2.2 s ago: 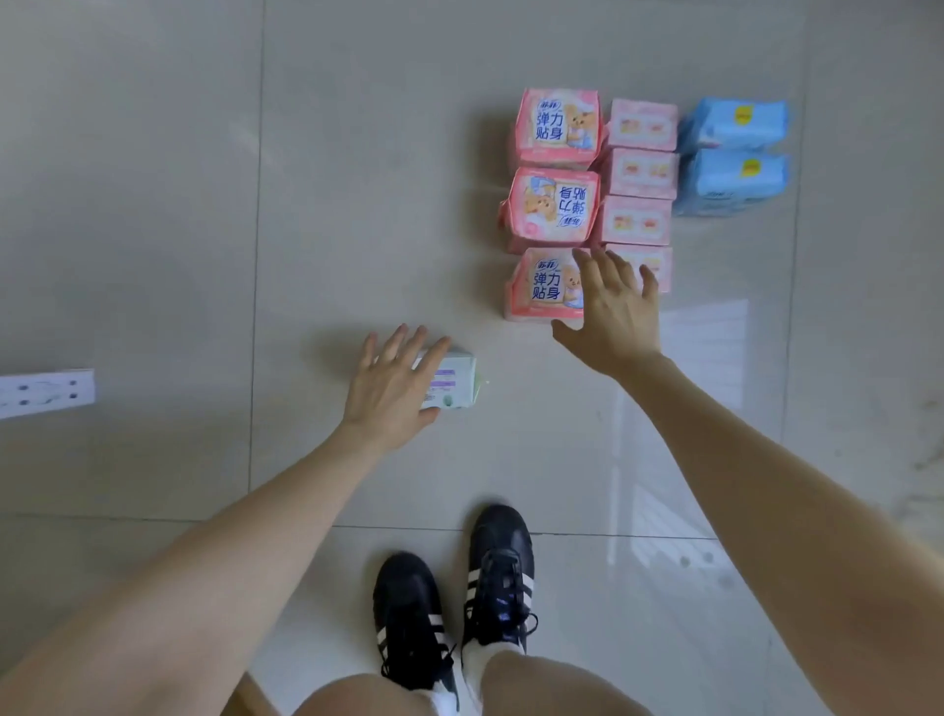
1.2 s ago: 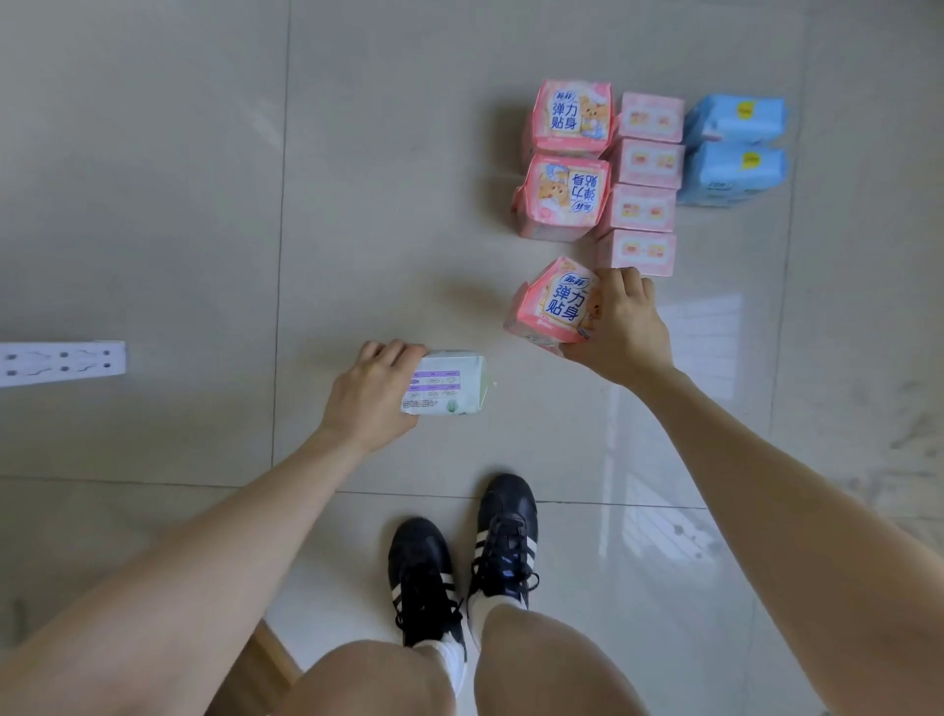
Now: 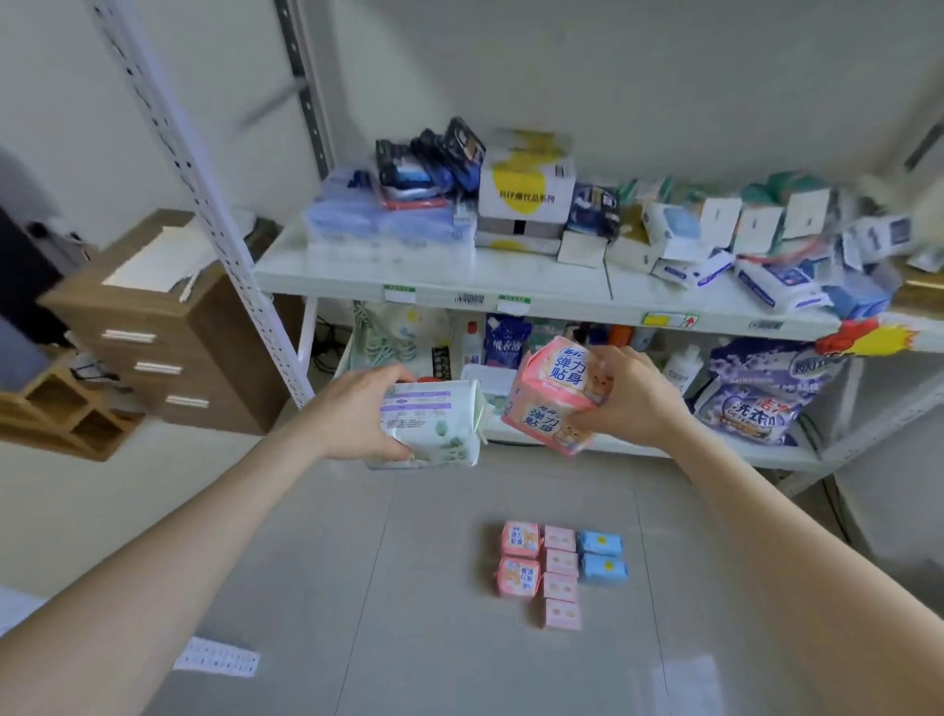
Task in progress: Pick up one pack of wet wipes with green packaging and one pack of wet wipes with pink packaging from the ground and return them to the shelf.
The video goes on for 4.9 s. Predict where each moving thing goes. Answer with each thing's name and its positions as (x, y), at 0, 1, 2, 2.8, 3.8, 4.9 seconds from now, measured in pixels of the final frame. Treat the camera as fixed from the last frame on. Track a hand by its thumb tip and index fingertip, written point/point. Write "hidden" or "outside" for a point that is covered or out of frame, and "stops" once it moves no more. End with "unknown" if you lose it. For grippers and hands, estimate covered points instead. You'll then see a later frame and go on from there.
green and white wipes pack: (425, 424) outside outside outside stops
pink wipes pack with bear: (559, 394) outside outside outside outside outside
left hand: (412, 456)/(418, 391) outside outside outside outside outside
right hand: (566, 420)/(583, 359) outside outside outside outside outside

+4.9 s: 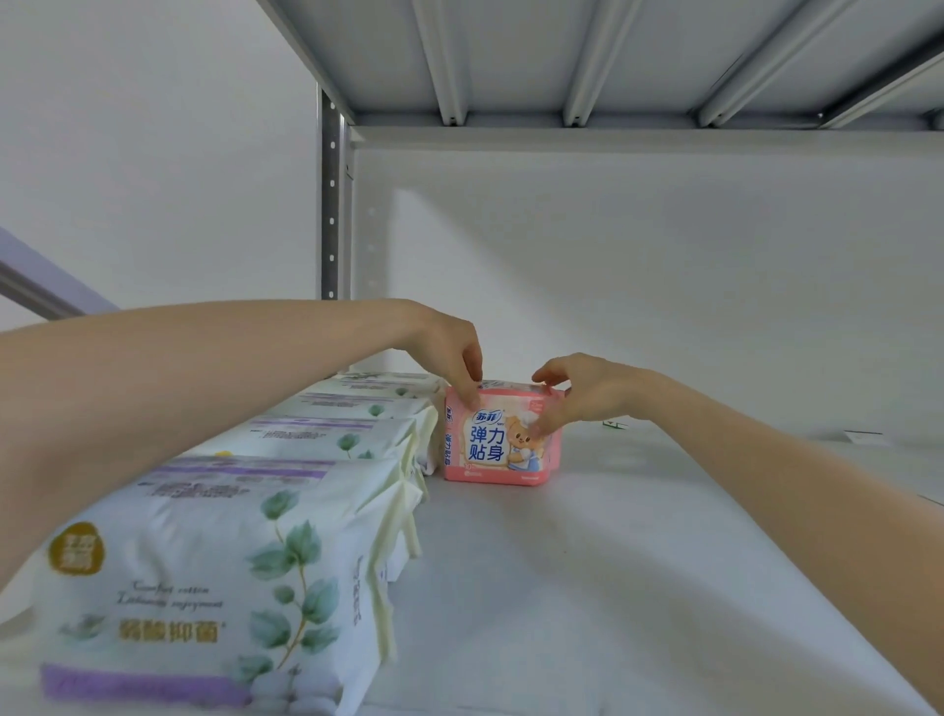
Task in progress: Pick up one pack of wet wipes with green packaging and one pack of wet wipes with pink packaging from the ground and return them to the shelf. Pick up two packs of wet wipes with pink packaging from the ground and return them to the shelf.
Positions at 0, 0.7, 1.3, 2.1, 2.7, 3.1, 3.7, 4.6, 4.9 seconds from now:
left hand: (484, 402)/(478, 380) (527, 404)/(522, 319) unknown
right hand: (526, 432)/(533, 376) (648, 441)/(651, 344) unknown

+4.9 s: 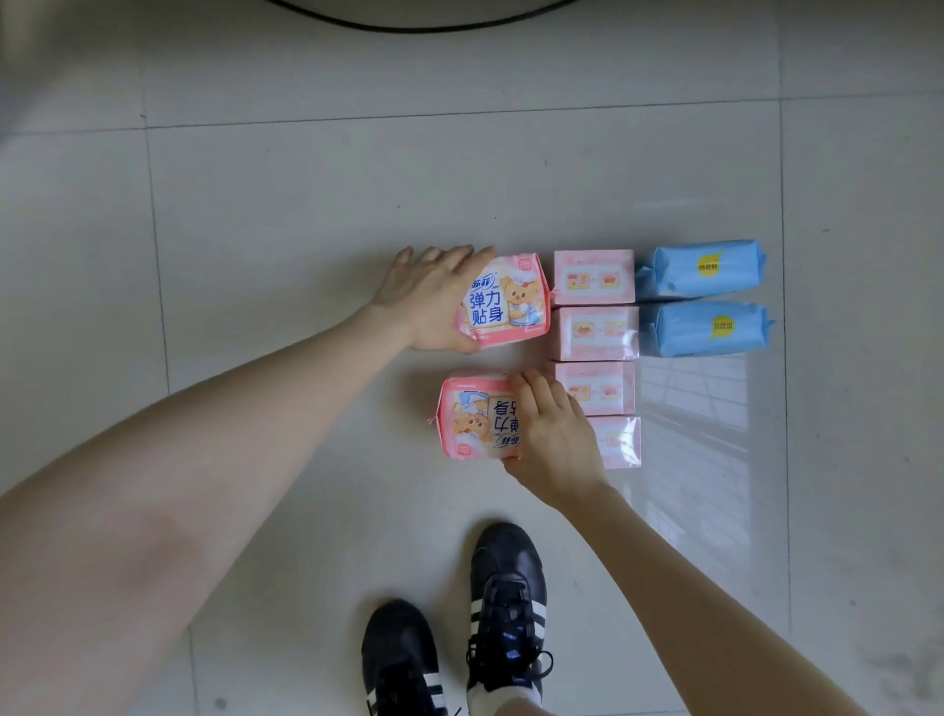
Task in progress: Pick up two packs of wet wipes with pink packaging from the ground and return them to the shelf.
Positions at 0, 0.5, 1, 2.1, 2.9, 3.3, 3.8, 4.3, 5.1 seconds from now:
pink wipes pack with bear: (501, 300) (488, 290) (376, 257) hidden hidden hidden hidden hidden hidden
pink wipes pack with bear: (484, 418) (483, 428) (477, 470) hidden hidden hidden hidden hidden hidden
left hand: (479, 348)/(489, 245) (476, 342)/(462, 259) (368, 351)/(322, 207) unknown
right hand: (519, 471)/(520, 391) (514, 471)/(515, 396) (519, 552)/(528, 417) unknown

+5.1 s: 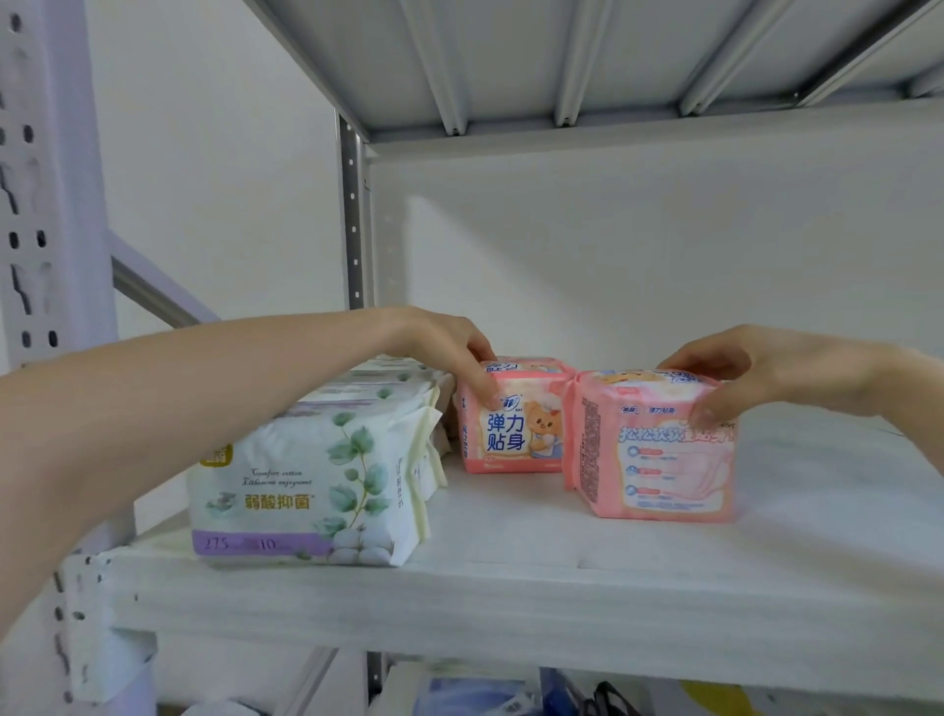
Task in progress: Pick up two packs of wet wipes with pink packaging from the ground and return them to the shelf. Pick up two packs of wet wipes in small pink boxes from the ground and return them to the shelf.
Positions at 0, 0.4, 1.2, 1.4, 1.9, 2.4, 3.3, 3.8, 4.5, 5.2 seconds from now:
pink wipes pack with bear: (515, 418) (505, 414) (507, 373) stops
pink wipes pack with bear: (653, 446) (603, 448) (510, 447) (515, 445) stops
left hand: (501, 402)/(498, 375) (484, 401)/(484, 367) (460, 411)/(468, 396) (468, 410)/(474, 396) (463, 413)/(472, 376) (498, 469)/(485, 341) unknown
right hand: (697, 426)/(653, 394) (648, 422)/(615, 370) (533, 412)/(539, 376) (536, 414)/(546, 378) (533, 416)/(549, 378) (623, 471)/(648, 381) unknown

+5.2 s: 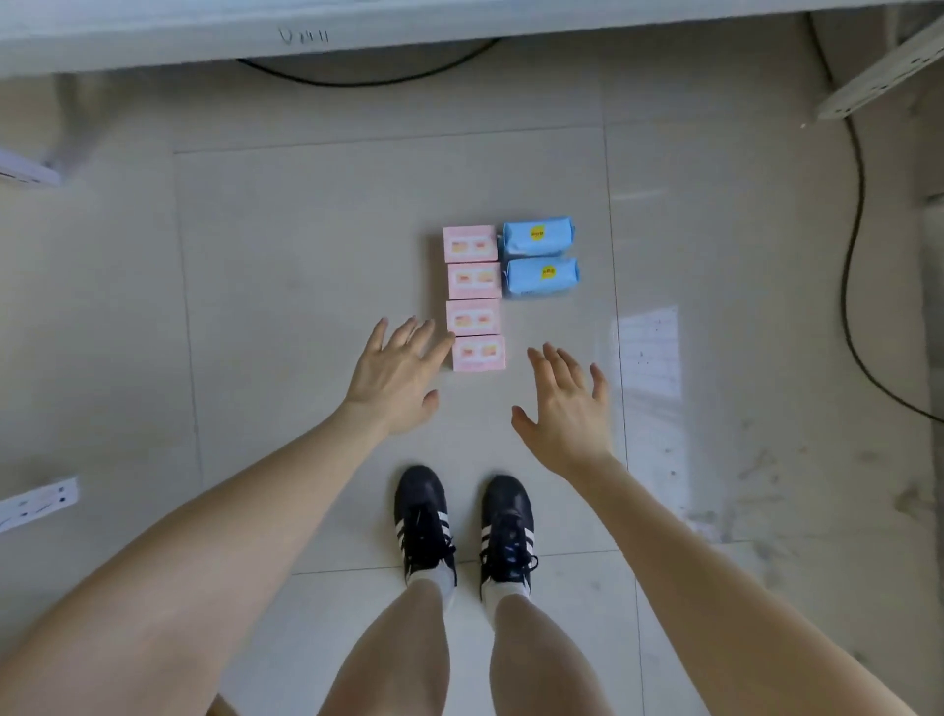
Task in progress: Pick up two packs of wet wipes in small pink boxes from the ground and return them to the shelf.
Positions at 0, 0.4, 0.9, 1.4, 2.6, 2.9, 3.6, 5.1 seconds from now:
small pink box: (478, 353) (478, 353) (479, 363) (497, 385) (837, 257) hidden hidden hidden
small pink box: (474, 317) (474, 317) (474, 317) (470, 332) outside hidden hidden hidden
left hand: (435, 385)/(448, 325) (440, 350)/(450, 302) (445, 339)/(451, 300) (451, 349)/(450, 314) (208, 148)/outside unknown
right hand: (517, 402)/(536, 347) (495, 375)/(507, 329) (499, 384)/(501, 354) (516, 407)/(516, 373) unknown

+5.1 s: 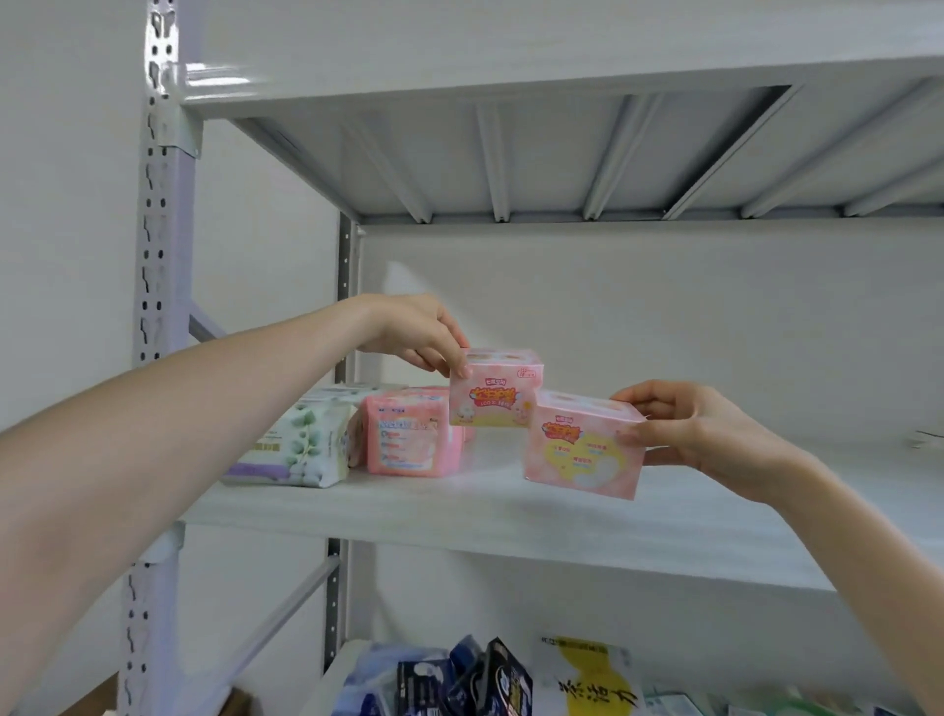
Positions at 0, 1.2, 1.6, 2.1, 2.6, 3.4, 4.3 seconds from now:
small pink box: (584, 444) (536, 439) (517, 440) (507, 439) (503, 437) (508, 445) (508, 445)
small pink box: (496, 388) (499, 421) (495, 414) (506, 406) (503, 405) hidden hidden
left hand: (462, 376)/(466, 362) (484, 410)/(492, 405) (487, 408)/(487, 407) (484, 414)/(490, 406) (479, 417)/(483, 402) (517, 441)/(508, 383) outside
right hand: (619, 441)/(607, 411) (554, 431)/(548, 420) (533, 429)/(531, 407) (521, 428)/(523, 412) (516, 423)/(523, 408) (561, 453)/(581, 404) outside

